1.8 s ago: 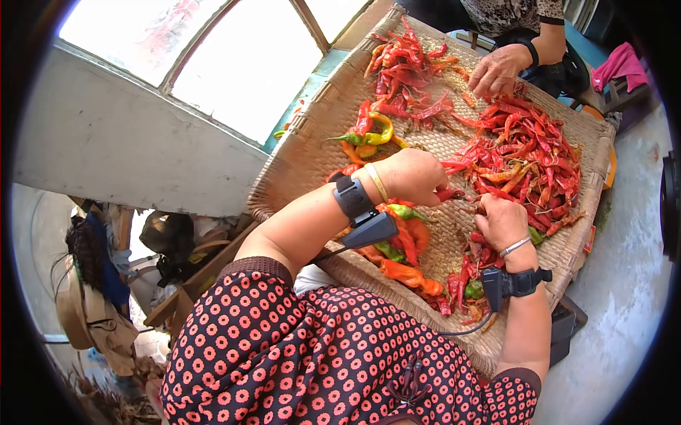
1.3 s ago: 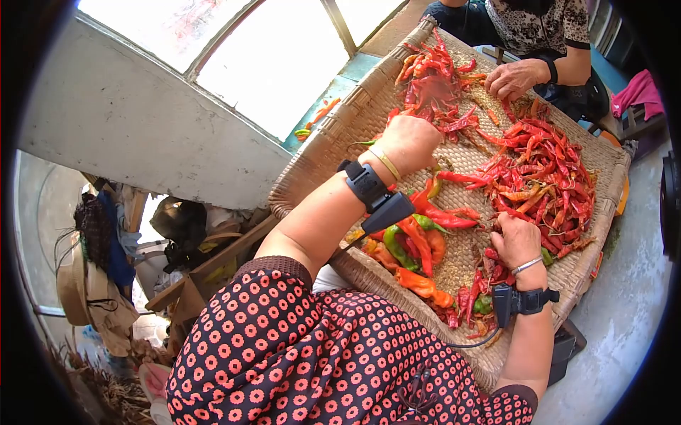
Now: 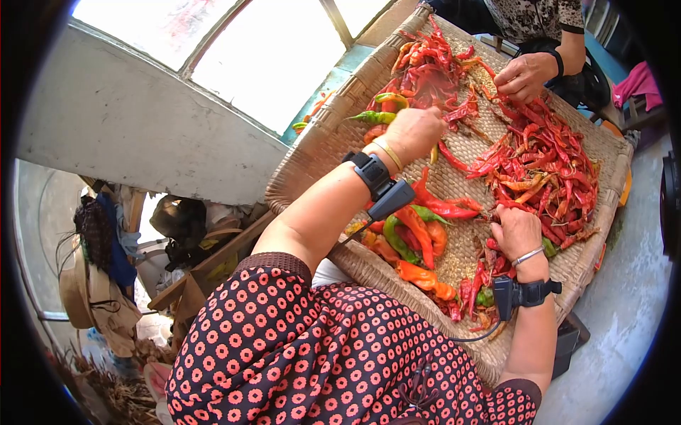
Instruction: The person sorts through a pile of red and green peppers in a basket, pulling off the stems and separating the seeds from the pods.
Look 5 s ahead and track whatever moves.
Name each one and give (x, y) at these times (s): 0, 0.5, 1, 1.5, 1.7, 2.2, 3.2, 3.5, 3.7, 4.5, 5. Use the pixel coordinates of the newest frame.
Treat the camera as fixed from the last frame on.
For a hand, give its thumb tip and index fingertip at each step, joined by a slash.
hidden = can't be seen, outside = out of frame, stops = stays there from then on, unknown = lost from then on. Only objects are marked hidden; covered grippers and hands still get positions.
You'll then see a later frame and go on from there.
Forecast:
small dark red chili: hidden hidden hidden (510, 201) (496, 200) (464, 131) hidden hidden hidden hidden hidden
bright red chili: hidden hidden hidden hidden hidden hidden (493, 167) (508, 191) (504, 191) (492, 165) (453, 81)
left hand: (433, 136)/(434, 133) (457, 148)/(455, 139) (468, 215)/(461, 204) (455, 139)/(451, 134) (479, 180)/(488, 164) (465, 135)/(465, 111) (484, 166)/(488, 164) (497, 202)/(496, 198) (501, 210)/(501, 202) (473, 184)/(480, 179) (457, 123)/(457, 110)
right hand: (494, 225)/(502, 216) (493, 215)/(499, 211) (503, 204)/(508, 204) (514, 193)/(513, 194) (508, 195)/(502, 194) (512, 193)/(506, 187) (499, 223)/(502, 221) (506, 209)/(507, 209) (502, 208)/(497, 206) (501, 212)/(501, 208) (505, 210)/(504, 209)

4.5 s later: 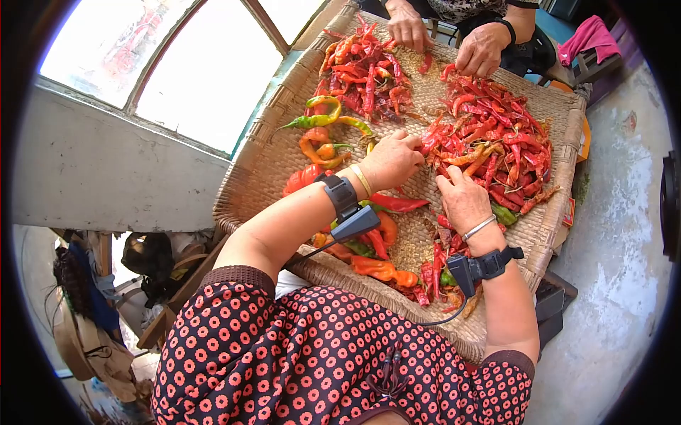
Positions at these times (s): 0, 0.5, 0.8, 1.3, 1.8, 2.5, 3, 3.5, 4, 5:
wrinkled orange chili: (462, 158) (462, 158) (462, 158) (462, 158) (462, 158) (451, 156) (383, 76) hidden hidden hidden
bright red chili: (428, 146) (373, 71) (365, 82) (365, 82) (365, 82) hidden hidden hidden hidden hidden
left hand: (414, 167)/(420, 161) (386, 111)/(384, 98) (414, 165)/(424, 149) (407, 157)/(408, 154) (408, 144)/(409, 132) (418, 151)/(426, 145) (376, 91)/(371, 86) (411, 129)/(411, 124) (445, 171)/(444, 171) (391, 105)/(390, 88)
right hand: (447, 190)/(446, 186) (451, 187)/(450, 186) (450, 189)/(450, 187) (450, 190)/(450, 188) (450, 189)/(450, 189) (448, 190)/(449, 190) (449, 190)/(450, 191) (449, 191)/(450, 191) (431, 202)/(433, 199) (489, 169)/(494, 163)

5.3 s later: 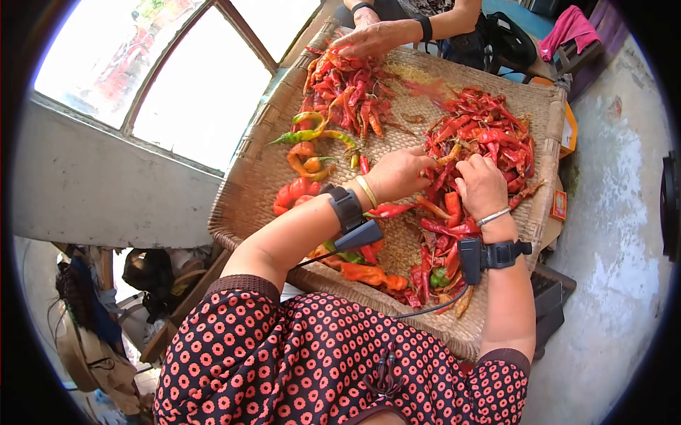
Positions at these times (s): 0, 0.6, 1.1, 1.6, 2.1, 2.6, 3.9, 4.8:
long orange-red pepper: (453, 208) (453, 208) (453, 208) (453, 208) (453, 208) (449, 202) (349, 103) hidden
slim orange chili: (430, 206) (430, 206) (430, 206) (430, 206) (430, 206) (430, 206) (430, 206) (370, 142)
dried yellow-orange chili: (449, 156) (443, 162) (423, 153) stops
left hand: (431, 183)/(432, 168) (429, 181)/(425, 176) (378, 134)/(376, 136) (409, 190)/(417, 179) (392, 151)/(394, 148) (428, 211)/(429, 205) (342, 119)/(334, 113) (366, 131)/(362, 124)
right hand: (459, 180)/(463, 173) (443, 189)/(444, 183) (482, 156)/(482, 151) (508, 196)/(510, 189) (492, 195)/(496, 193) (448, 215)/(464, 213) (444, 225)/(450, 216) (442, 227)/(451, 221)

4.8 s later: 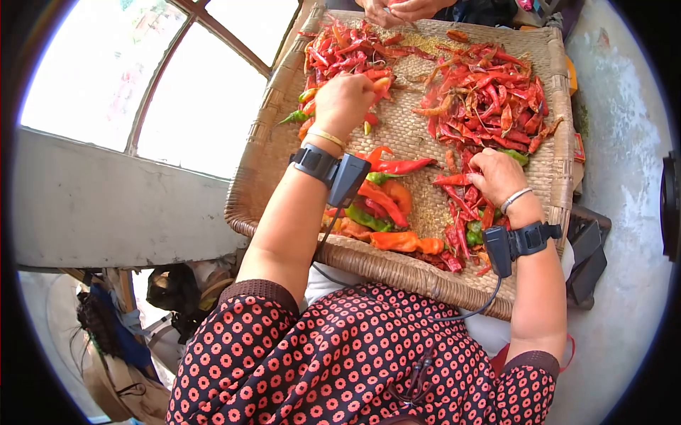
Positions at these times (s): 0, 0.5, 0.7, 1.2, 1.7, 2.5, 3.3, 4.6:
dried yellow-orange chili: (433, 109) (433, 109) (433, 109) (433, 109) (433, 109) (409, 74) hidden hidden
left hand: (373, 92)/(367, 88) (348, 76)/(341, 62) (361, 93)/(353, 74) (389, 108)/(394, 101) (423, 120)/(422, 109) (400, 82)/(395, 81) (430, 125)/(431, 118) (415, 129)/(414, 116)
right hand: (470, 177)/(478, 169) (472, 178)/(480, 172) (472, 178)/(479, 171) (473, 179)/(480, 172) (472, 180)/(478, 171) (471, 180)/(478, 172) (470, 181)/(477, 172) (473, 190)/(482, 182)

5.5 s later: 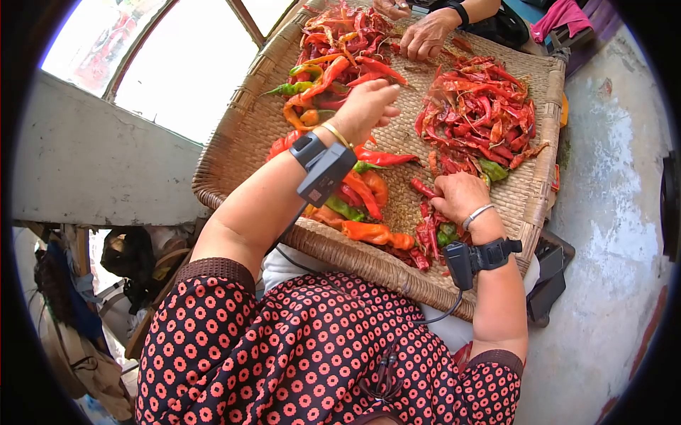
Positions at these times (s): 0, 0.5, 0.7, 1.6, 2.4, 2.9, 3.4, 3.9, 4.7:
large green pepper with orange tip: (447, 234) (447, 234) (447, 234) (447, 234) (453, 227) (478, 184) (479, 164) (391, 59) (289, 74)
long thin red chili: (425, 189) (443, 172) (443, 140) (391, 107) stops
left hand: (398, 85)/(398, 87) (436, 174)/(437, 166) (417, 138)/(418, 132) (429, 202)/(430, 196) (435, 224)/(451, 215) (450, 199)/(451, 190) (465, 151)/(465, 132) (394, 64)/(392, 68) (401, 112)/(398, 106)
right hand: (436, 201)/(443, 195) (446, 170)/(447, 171) (461, 162)/(465, 158) (456, 216)/(459, 214) (472, 191)/(483, 190) (489, 174)/(497, 175) (507, 158)/(506, 150) (488, 152)/(486, 151) (484, 177)/(494, 170)

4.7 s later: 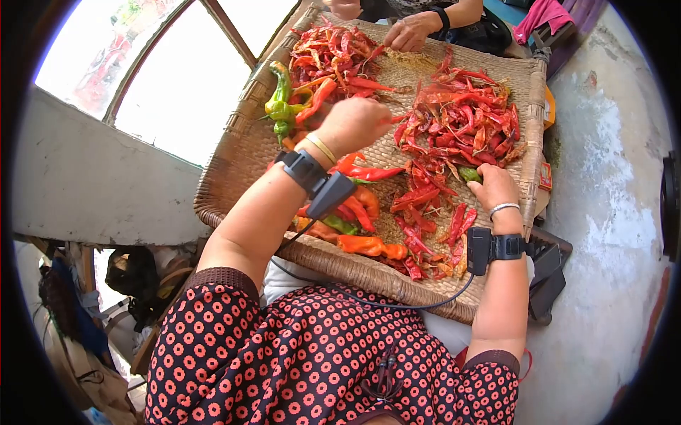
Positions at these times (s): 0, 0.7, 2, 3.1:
wrinkled green pepper: (470, 174) (458, 188) (339, 141) (339, 141)
left hand: (386, 128)/(383, 122) (442, 191)/(452, 172) (412, 188)/(419, 173) (426, 192)/(424, 178)
right hand: (471, 184)/(481, 175) (470, 181)/(465, 182) (442, 178)/(440, 167) (438, 182)/(430, 169)

